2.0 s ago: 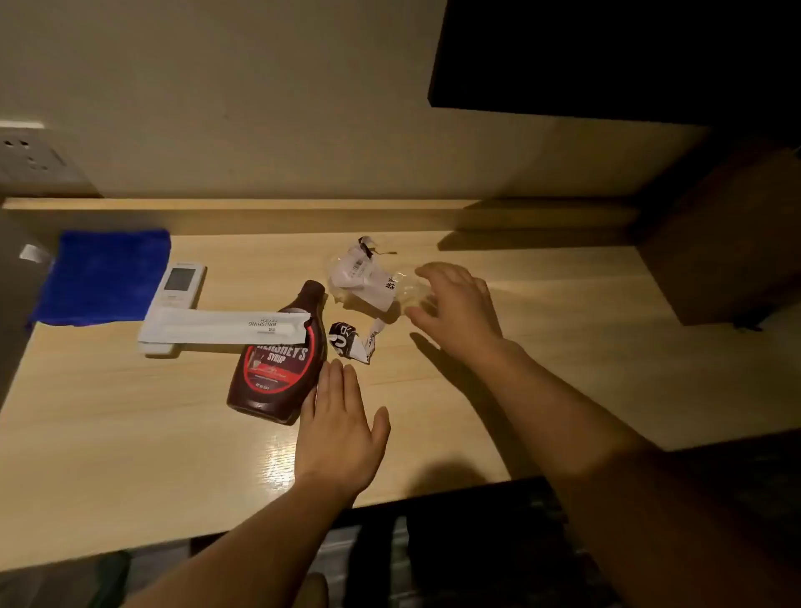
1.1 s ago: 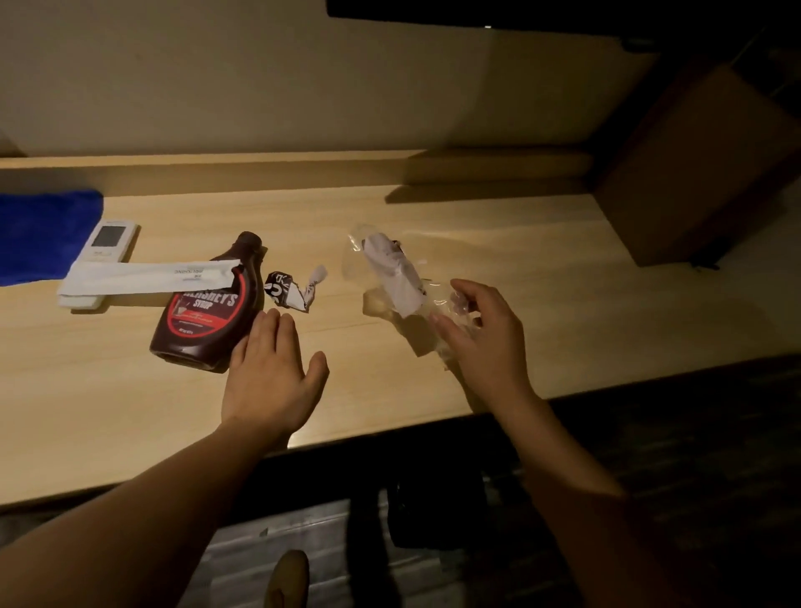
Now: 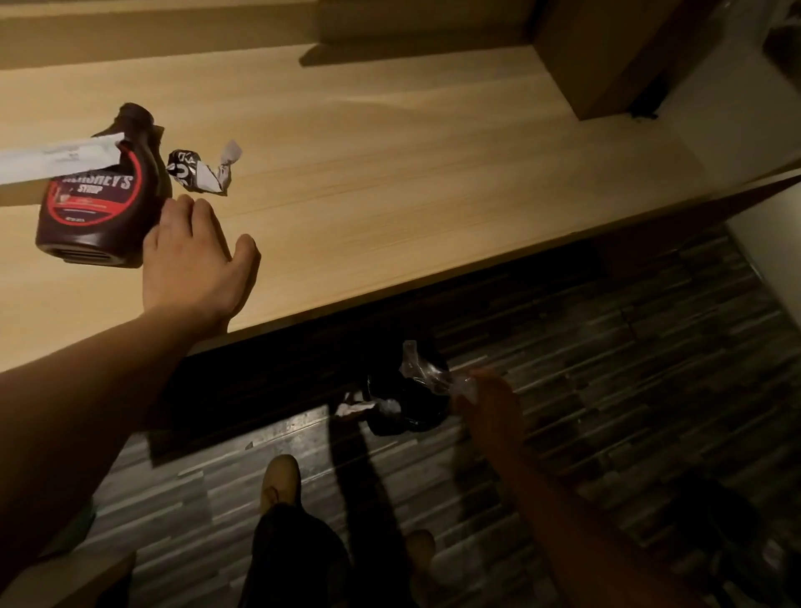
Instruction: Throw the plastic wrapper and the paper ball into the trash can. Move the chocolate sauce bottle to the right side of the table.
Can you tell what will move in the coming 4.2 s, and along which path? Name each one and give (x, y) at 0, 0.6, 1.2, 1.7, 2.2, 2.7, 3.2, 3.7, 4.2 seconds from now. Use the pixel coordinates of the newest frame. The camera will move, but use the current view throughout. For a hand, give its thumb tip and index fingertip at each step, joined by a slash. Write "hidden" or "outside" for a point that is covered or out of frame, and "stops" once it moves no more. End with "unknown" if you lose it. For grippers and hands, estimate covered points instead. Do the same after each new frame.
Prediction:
clear plastic wrapper: (433, 374) (410, 393) hidden hidden hidden hidden hidden hidden hidden
small black-and-white paper ball: (202, 170) (202, 170) (202, 170) (208, 167) (306, 200) (409, 365) (410, 371) hidden hidden
left hand: (246, 231)/(208, 217) (246, 229)/(202, 203) (242, 232)/(197, 203) (240, 229)/(194, 198) (240, 230)/(195, 200) (242, 232)/(200, 211) (242, 230)/(202, 209) (234, 236)/(189, 201) (50, 200)/(3, 152)
right hand: (453, 396)/(463, 382) (423, 383)/(445, 366) (264, 178)/(279, 144) (228, 175)/(225, 163) (320, 225)/(321, 224) (411, 382)/(415, 390) (410, 383)/(420, 381) (325, 288)/(365, 276) (114, 160)/(186, 112)

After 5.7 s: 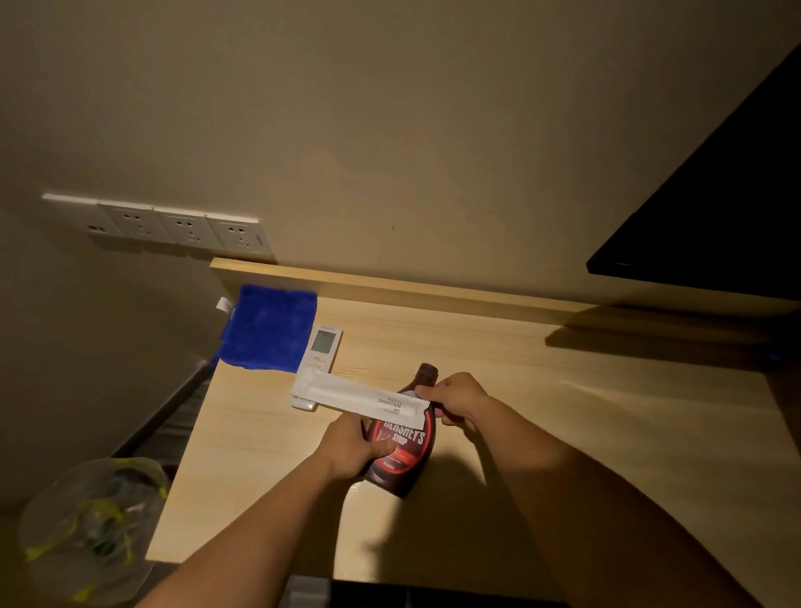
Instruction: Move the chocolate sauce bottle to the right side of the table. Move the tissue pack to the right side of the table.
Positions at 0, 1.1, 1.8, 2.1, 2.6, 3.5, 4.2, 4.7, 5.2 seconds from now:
Hershey's chocolate syrup bottle: (403, 438) (557, 476) (719, 411) (731, 397) (718, 388) stops
long white tissue pack: (360, 397) (356, 382) stops
left hand: (392, 452)/(387, 425) (539, 507)/(525, 473) (701, 434)/(685, 399) (718, 418)/(701, 387) (711, 406)/(694, 379) (696, 423)/(653, 383) (441, 483)/(387, 442) (404, 452)/(356, 418) (405, 450)/(357, 417)
right hand: (416, 397)/(430, 405) (592, 469)/(592, 432) (779, 412)/(793, 369) (785, 399)/(798, 361) (757, 391)/(772, 358) (773, 433)/(797, 420) (514, 458)/(526, 408) (409, 406)/(423, 373) (402, 409)/(411, 396)

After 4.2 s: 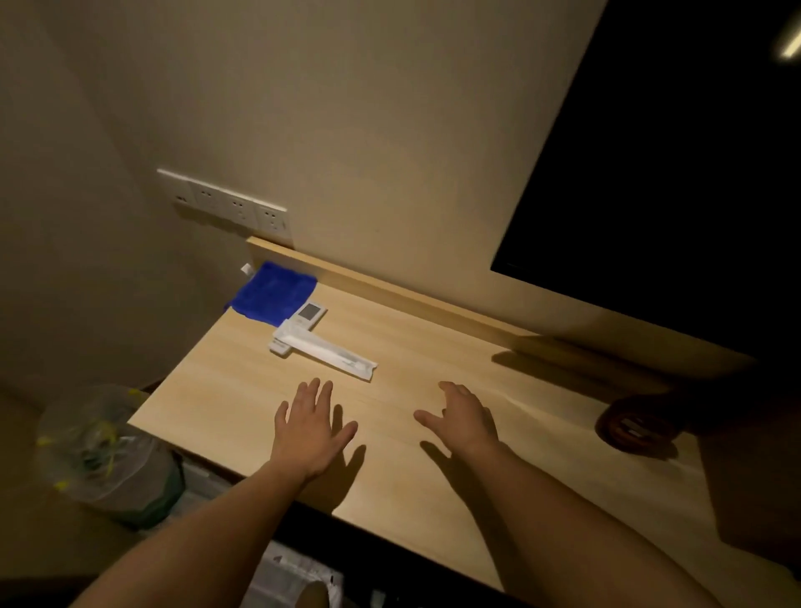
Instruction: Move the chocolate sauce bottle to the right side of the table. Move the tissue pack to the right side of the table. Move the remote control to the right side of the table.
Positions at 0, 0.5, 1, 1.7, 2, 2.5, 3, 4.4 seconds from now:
long white tissue pack: (325, 351) (325, 351) (328, 350) (502, 414) (577, 468) (616, 503) (603, 493) (598, 487)
left hand: (354, 414)/(325, 378) (341, 401)/(314, 369) (342, 401)/(315, 369) (351, 404)/(324, 372) (459, 448)/(443, 406) (481, 467)/(467, 421) (480, 464)/(467, 419) (296, 390)/(265, 365)
right hand: (415, 408)/(441, 382) (356, 368)/(378, 351) (352, 374)/(363, 366) (506, 456)/(512, 459) (575, 517)/(585, 524) (607, 544)/(622, 561) (578, 520)/(617, 524) (270, 327)/(307, 331)

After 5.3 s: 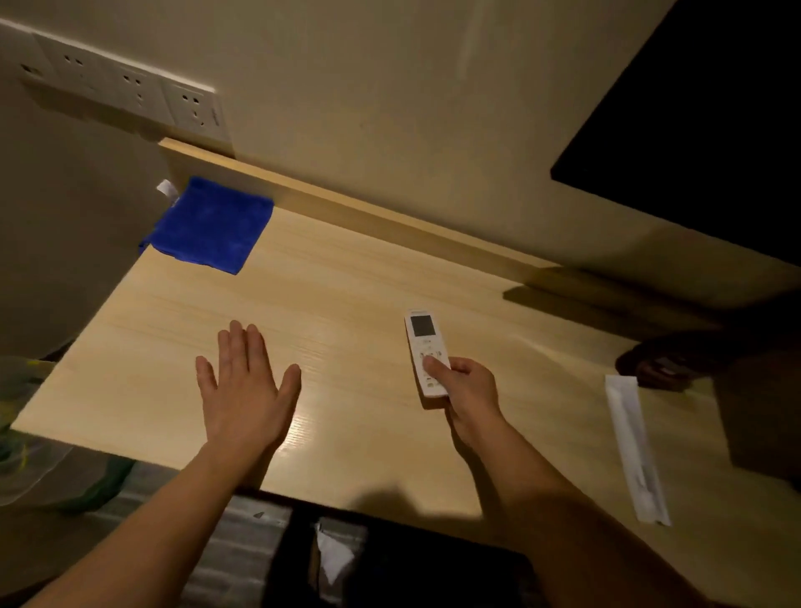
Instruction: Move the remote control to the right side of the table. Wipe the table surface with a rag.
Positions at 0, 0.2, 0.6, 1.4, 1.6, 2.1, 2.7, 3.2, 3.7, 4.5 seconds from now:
white remote control: (428, 353) (521, 391) (652, 433) (688, 435) (690, 436) (701, 441) hidden hidden hidden hidden
blue rag: (210, 224) (210, 224) (210, 224) (210, 224) (210, 224) (210, 224) (210, 224) (222, 230) (222, 234) (164, 331)
left hand: (292, 361)/(248, 328) (446, 394)/(417, 347) (528, 432)/(503, 379) (529, 431)/(504, 378) (531, 431)/(505, 377) (490, 396)/(471, 349) (265, 297)/(244, 258) (234, 224)/(227, 196) (251, 227)/(244, 193) (190, 340)/(185, 286)
right hand: (425, 364)/(437, 363) (513, 402)/(521, 403) (637, 447)/(646, 447) (669, 449)/(675, 450) (675, 443)/(669, 456) (529, 400)/(557, 369) (291, 324)/(331, 280) (259, 306)/(304, 265) stops

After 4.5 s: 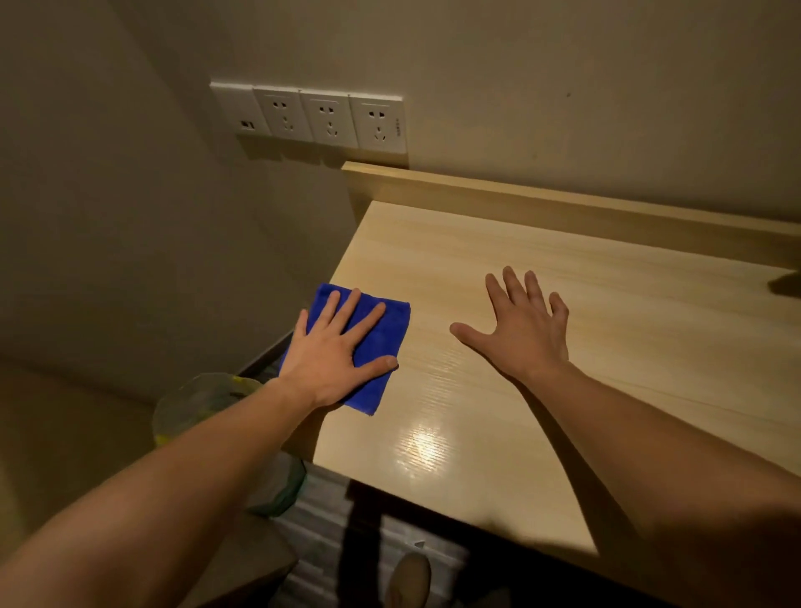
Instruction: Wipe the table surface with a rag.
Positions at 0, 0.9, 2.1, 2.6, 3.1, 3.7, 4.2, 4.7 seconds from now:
blue rag: (352, 347) (356, 432) (464, 251) (468, 275) (442, 370) (406, 467) (512, 270) (532, 267)
left hand: (391, 354)/(379, 299) (349, 401)/(358, 392) (390, 274)/(379, 246) (392, 278)/(377, 248) (394, 278)/(379, 248) (440, 313)/(430, 274) stops
right hand: (454, 320)/(493, 273) (454, 320)/(493, 274) (415, 252)/(441, 217) (417, 282)/(448, 240) (385, 383)/(411, 326) (375, 491)/(381, 461) (495, 261)/(499, 243) (487, 274)/(508, 235)

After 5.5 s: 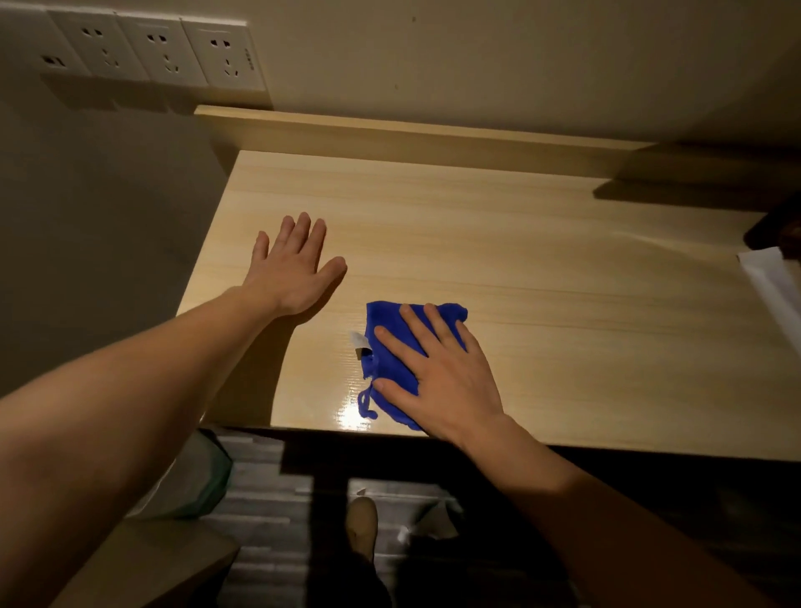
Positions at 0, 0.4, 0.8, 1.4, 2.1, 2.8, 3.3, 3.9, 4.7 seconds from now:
blue rag: (414, 361) (445, 412) (491, 228) (476, 200) (501, 326) (583, 334) (542, 200) (549, 231) (580, 365)
left hand: (339, 253)/(318, 217) (425, 273)/(408, 237) (426, 276)/(411, 238) (425, 278)/(411, 235) (427, 277)/(410, 238) (506, 290)/(476, 249) stops
right hand: (380, 376)/(384, 324) (438, 419)/(424, 395) (479, 216)/(476, 206) (441, 208)/(451, 170) (464, 341)/(471, 286) (579, 312)/(560, 294) (520, 198)/(521, 174) (516, 241)/(520, 201) (555, 368)/(551, 325)

